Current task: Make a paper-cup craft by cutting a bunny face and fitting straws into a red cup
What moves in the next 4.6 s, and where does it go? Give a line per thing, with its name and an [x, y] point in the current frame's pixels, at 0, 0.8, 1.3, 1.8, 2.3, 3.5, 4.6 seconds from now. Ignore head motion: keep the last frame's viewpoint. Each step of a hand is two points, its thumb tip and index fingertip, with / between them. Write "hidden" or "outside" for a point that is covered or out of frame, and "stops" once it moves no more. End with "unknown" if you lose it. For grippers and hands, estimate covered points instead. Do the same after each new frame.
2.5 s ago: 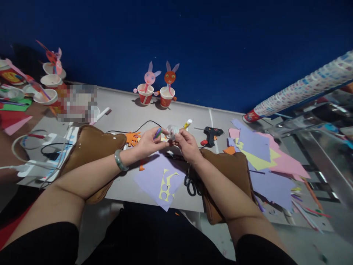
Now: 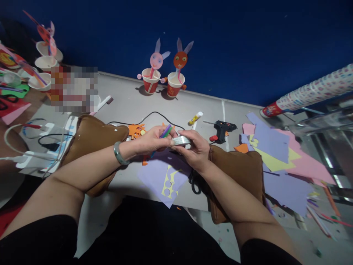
bundle of colored straws: [163, 136] [162, 132] [162, 132] [162, 133] [160, 129] [161, 131] [160, 127]
small roll of clear tape: [180, 141] [184, 137] [179, 139] [182, 138] [182, 136] [179, 137] [183, 132]
left hand: [178, 146]/[173, 139] [177, 137]/[171, 137] [169, 136]/[167, 138] [172, 136]/[165, 138] [169, 136]/[167, 137] [172, 131]/[163, 135] [178, 134]/[170, 137]
right hand: [172, 146]/[176, 133] [177, 139]/[179, 132] [175, 140]/[175, 135] [176, 140]/[179, 136] [179, 138]/[181, 136] [179, 139]/[179, 136] [184, 134]/[183, 131]

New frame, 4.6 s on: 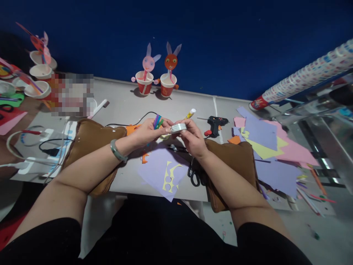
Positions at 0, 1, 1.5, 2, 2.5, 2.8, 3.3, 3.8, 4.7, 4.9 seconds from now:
bundle of colored straws: [157, 124] [148, 119] [150, 120] [158, 130] [154, 122] [150, 119] [152, 122] [154, 124] [150, 121] [151, 122]
small roll of clear tape: [178, 128] [167, 117] [168, 119] [175, 135] [174, 121] [169, 115] [172, 119] [173, 121] [169, 117] [169, 118]
small black thread snips: [178, 149] [176, 146] [190, 129] [185, 129] [193, 121] [179, 127] [178, 131] stops
left hand: [174, 130]/[166, 134] [165, 117]/[158, 121] [167, 121]/[161, 127] [175, 136]/[167, 141] [172, 123]/[168, 130] [169, 117]/[164, 123] [172, 123]/[167, 129] [173, 124]/[167, 131] [168, 120]/[164, 125] [169, 122]/[165, 126]
right hand: [180, 129]/[179, 127] [183, 148]/[179, 145] [184, 138]/[183, 137] [177, 135]/[178, 132] [181, 125]/[181, 124] [180, 126]/[176, 139] [181, 122]/[174, 139] stops

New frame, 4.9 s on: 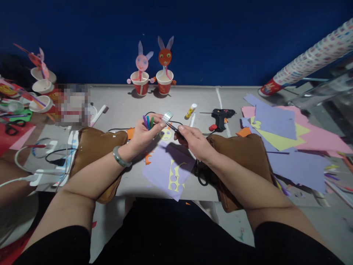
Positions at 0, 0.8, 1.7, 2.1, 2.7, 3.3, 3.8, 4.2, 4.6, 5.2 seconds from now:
bundle of colored straws: [148, 124] [153, 129] [153, 130] [147, 124] [153, 130] [153, 131] [153, 128] stops
small roll of clear tape: [167, 118] [172, 123] [172, 123] [166, 116] [172, 121] [177, 129] stops
small black thread snips: [177, 131] [176, 132] [176, 133] [180, 153] [181, 150] stops
left hand: [166, 122]/[163, 126] [169, 129]/[168, 135] [169, 129]/[168, 135] [164, 121]/[161, 127] [170, 129]/[172, 129] [171, 132]/[169, 137] [170, 128]/[168, 126] [172, 131]/[168, 130] [166, 130]/[168, 131] [174, 130]/[167, 133]
right hand: [178, 123]/[175, 139] [177, 123]/[174, 139] [175, 125]/[174, 139] [178, 157]/[189, 154] [174, 134]/[178, 133] [179, 131]/[172, 124] [180, 128]/[174, 125] [179, 129]/[172, 125] [180, 129]/[172, 125] [181, 128]/[178, 125]

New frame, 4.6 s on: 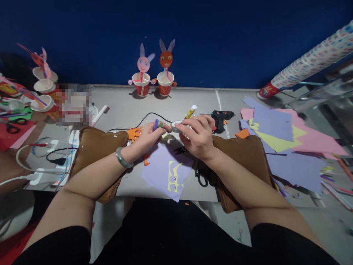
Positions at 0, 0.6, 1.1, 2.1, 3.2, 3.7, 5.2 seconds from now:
bundle of colored straws: [156, 128] [156, 128] [155, 132] [158, 139] [162, 138] [163, 136] [161, 138]
small roll of clear tape: [177, 127] [178, 129] [181, 130] [187, 134] [179, 136] [178, 137] hidden
left hand: [167, 131]/[169, 132] [175, 131]/[168, 133] [174, 128]/[171, 133] [172, 130]/[169, 131] [169, 130]/[172, 131] [172, 126]/[173, 131] [168, 126]/[171, 129]
right hand: [180, 129]/[172, 126] [182, 129]/[179, 125] [176, 134]/[178, 118] [184, 122]/[186, 123] [177, 140]/[181, 140] [176, 141]/[180, 140] [174, 143]/[178, 144]

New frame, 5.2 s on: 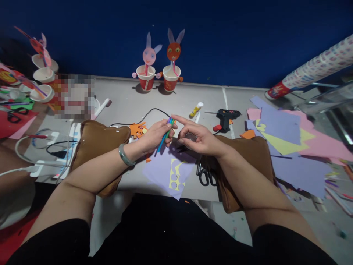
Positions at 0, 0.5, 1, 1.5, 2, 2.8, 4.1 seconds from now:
bundle of colored straws: [165, 135] [166, 136] [166, 137] [167, 137] [167, 135] [173, 135] [174, 134]
left hand: [173, 123]/[175, 126] [176, 124]/[177, 128] [176, 126]/[177, 130] [176, 127]/[179, 132] [175, 126]/[177, 133] [175, 134]/[173, 141] [176, 133]/[172, 140]
right hand: [179, 141]/[182, 142] [179, 141]/[183, 141] [180, 141]/[184, 140] [181, 140]/[185, 139] [180, 133]/[186, 133] [174, 132]/[184, 135] [172, 137]/[182, 130]

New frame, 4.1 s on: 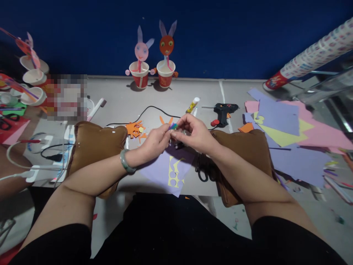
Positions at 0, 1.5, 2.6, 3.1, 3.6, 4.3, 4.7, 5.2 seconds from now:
bundle of colored straws: [170, 131] [169, 131] [172, 130] [171, 130] [170, 130] [168, 126] [171, 140] [186, 207]
small roll of clear tape: hidden hidden [173, 122] [171, 120] [171, 120] [178, 126] [182, 138] [184, 167]
left hand: [172, 130]/[169, 137] [175, 122]/[173, 133] [179, 125]/[177, 136] [178, 125]/[177, 137] [177, 123]/[177, 135] [178, 114]/[177, 128] [180, 128]/[185, 145] [208, 222]/[195, 200]
right hand: [168, 134]/[179, 127] [175, 128]/[178, 128] [174, 130]/[177, 117] [175, 130]/[177, 127] [178, 132]/[176, 120] [293, 153]/[302, 156] [226, 160]/[222, 149] [206, 189]/[193, 178]

